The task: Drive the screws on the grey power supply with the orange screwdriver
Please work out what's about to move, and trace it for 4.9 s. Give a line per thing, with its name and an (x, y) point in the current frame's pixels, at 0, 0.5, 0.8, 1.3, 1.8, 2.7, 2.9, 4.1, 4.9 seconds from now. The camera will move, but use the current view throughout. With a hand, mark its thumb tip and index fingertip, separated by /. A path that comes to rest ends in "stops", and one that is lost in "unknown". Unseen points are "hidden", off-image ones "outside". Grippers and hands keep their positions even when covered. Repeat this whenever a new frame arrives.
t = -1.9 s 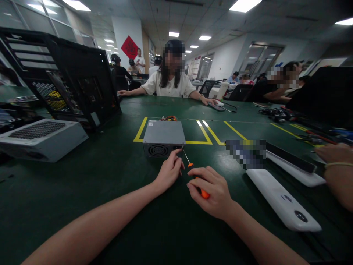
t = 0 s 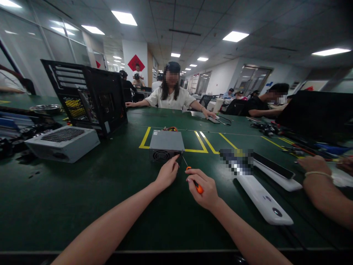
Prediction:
orange-handled screwdriver: (192, 176) (191, 174) (192, 173) (187, 176) (193, 175) (192, 175) (193, 175) (181, 175) (181, 177)
right hand: (191, 181)/(187, 182) (191, 181)/(189, 176) (191, 179)/(190, 173) (188, 183)/(185, 179) (190, 179)/(190, 172) (189, 183)/(187, 183) (190, 182)/(188, 183) (182, 183)/(178, 181) (180, 185)/(176, 180)

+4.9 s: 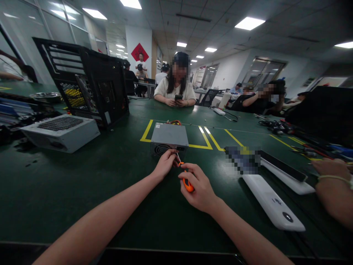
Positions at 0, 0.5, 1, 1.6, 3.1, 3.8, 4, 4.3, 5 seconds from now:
orange-handled screwdriver: (185, 174) (186, 172) (186, 172) (187, 173) (197, 171) (188, 172) stops
right hand: (183, 183)/(179, 177) (183, 182)/(179, 177) (188, 183)/(179, 176) (187, 181)/(182, 175) (198, 179)/(193, 179) (189, 180)/(183, 181) (188, 179)/(182, 179) (183, 180)/(183, 171) (188, 181)/(182, 178)

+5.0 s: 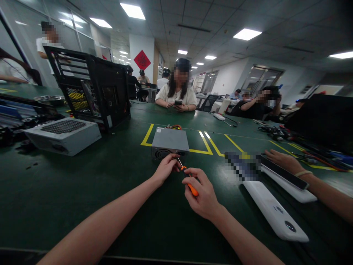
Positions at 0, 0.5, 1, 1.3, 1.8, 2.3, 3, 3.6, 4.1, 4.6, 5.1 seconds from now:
orange-handled screwdriver: (187, 177) (188, 175) (187, 176) (186, 177) (187, 177) (188, 177) (186, 179) (195, 177) stops
left hand: (177, 161)/(181, 157) (176, 161)/(180, 157) (177, 161)/(180, 157) (177, 161)/(180, 157) (177, 161)/(180, 157) (176, 161)/(180, 157) (175, 159)/(178, 157) (172, 158)/(176, 154) (179, 162)/(183, 160) (185, 163)/(188, 158) (184, 163)/(188, 158)
right hand: (189, 187)/(183, 184) (188, 183)/(185, 182) (185, 183)/(183, 177) (184, 186)/(181, 184) (184, 184)/(182, 174) (187, 183)/(186, 175) (188, 193)/(182, 194) (195, 187)/(192, 188) (193, 183)/(194, 175) (191, 185)/(193, 181) (193, 184)/(192, 183)

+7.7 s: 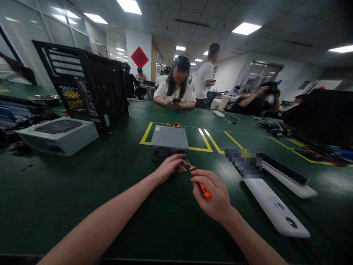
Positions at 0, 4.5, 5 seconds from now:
orange-handled screwdriver: (197, 177) (196, 160) (196, 160)
grey power supply with coloured wires: (169, 144) hidden outside

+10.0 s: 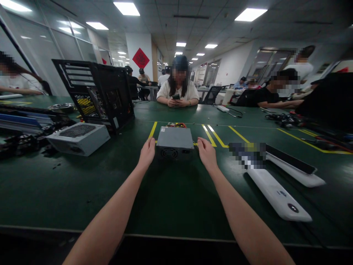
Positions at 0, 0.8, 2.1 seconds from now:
orange-handled screwdriver: hidden (203, 151) (177, 180)
right hand: (198, 141)/(197, 139) (203, 153)/(203, 151) (174, 173)/(174, 180)

